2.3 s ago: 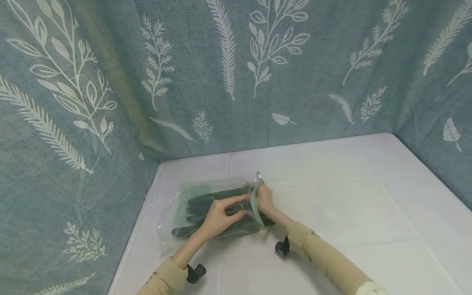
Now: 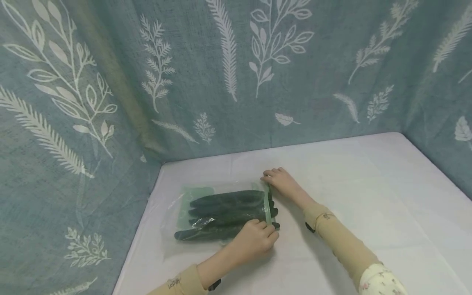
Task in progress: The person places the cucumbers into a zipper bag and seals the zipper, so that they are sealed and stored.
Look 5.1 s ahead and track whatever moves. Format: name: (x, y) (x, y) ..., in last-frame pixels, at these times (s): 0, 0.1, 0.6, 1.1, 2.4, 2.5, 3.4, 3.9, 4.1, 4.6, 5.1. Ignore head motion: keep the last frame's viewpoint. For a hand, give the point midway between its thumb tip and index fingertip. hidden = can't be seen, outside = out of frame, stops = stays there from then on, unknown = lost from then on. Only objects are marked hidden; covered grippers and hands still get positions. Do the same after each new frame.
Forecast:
clear zipper bag with green print: (218, 215) (217, 214) (228, 199) (249, 176) (262, 179) (266, 179) (266, 184) (269, 188) stops
bunch of dark green cucumbers: (228, 214) (228, 214) (252, 193) (263, 183) (282, 194) (284, 193) (281, 201) (283, 196) stops
left hand: (263, 232) (260, 230) (224, 200) (186, 151) (301, 150) (306, 152) (283, 163) (234, 156) (229, 155) (216, 154) (202, 154)
right hand: (255, 179) (255, 180) (266, 167) (294, 143) (299, 158) (299, 158) (297, 166) (316, 159) (317, 159) (322, 156) (327, 157)

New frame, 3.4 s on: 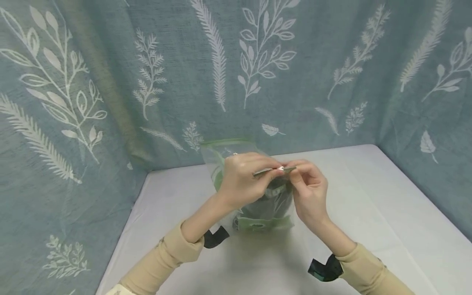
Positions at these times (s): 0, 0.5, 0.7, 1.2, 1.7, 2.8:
clear zipper bag with green print: (254, 188) (257, 193) (256, 193) (254, 194) (255, 194) (277, 190)
bunch of dark green cucumbers: (268, 203) (270, 200) (270, 200) (272, 201) (273, 201) (287, 201)
left hand: (270, 168) (224, 162) (219, 161) (206, 160) (193, 160) (238, 190)
right hand: (283, 171) (299, 165) (301, 165) (305, 163) (309, 163) unknown

